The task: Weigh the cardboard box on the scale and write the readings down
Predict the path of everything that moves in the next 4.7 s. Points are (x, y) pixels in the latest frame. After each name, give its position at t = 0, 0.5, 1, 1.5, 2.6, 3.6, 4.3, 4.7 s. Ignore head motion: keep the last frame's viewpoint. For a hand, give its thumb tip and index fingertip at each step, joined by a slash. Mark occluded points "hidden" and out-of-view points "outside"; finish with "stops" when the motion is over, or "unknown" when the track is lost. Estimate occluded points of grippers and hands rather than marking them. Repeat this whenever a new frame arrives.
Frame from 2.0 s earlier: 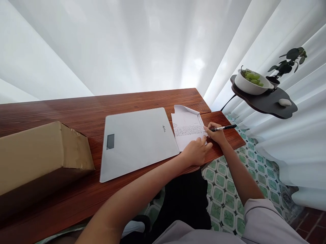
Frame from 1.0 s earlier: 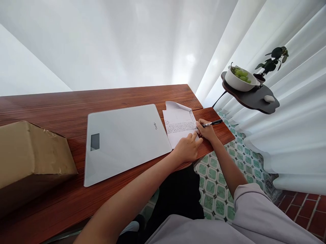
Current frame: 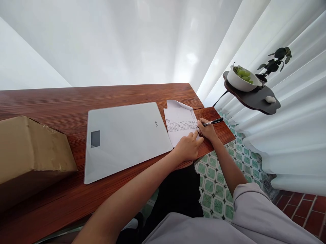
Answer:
black pen: (212, 122) (211, 122) (212, 121) (217, 124) (184, 118) stops
left hand: (196, 148)/(199, 142) (196, 148)/(199, 142) (196, 148)/(199, 142) (197, 148)/(199, 142) (198, 148)/(198, 145) (63, 199)/(78, 194) (57, 198)/(70, 192) outside
right hand: (197, 121)/(201, 127) (196, 121)/(201, 127) (197, 121)/(201, 127) (204, 115)/(203, 121) (196, 110)/(193, 112) (201, 111)/(197, 112) (198, 111)/(196, 114) (157, 121)/(157, 117)

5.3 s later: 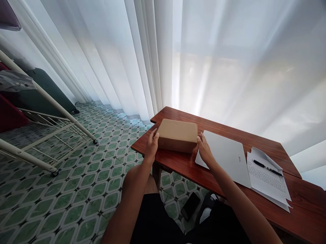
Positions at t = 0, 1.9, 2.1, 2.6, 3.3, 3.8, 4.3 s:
brown cardboard box: (177, 135) (182, 133) (187, 132) (215, 134) (236, 143) (235, 147) (235, 146)
right hand: (198, 136)/(200, 132) (199, 136)/(197, 130) (207, 137)/(204, 129) (242, 140)/(233, 133) (263, 150)/(253, 145) (261, 153)/(252, 147) (260, 155)/(254, 149)

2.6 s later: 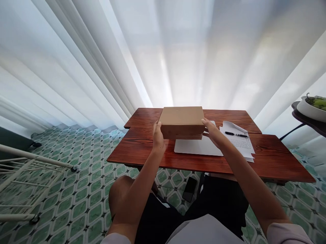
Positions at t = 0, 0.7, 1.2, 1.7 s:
brown cardboard box: (182, 121) (203, 123) (204, 126) (204, 126)
left hand: (159, 122)/(162, 119) (183, 124)/(183, 121) (185, 127)/(184, 123) (185, 129)/(184, 125)
right hand: (202, 119)/(197, 115) (223, 122)/(217, 120) (223, 125)/(218, 122) (222, 127)/(220, 123)

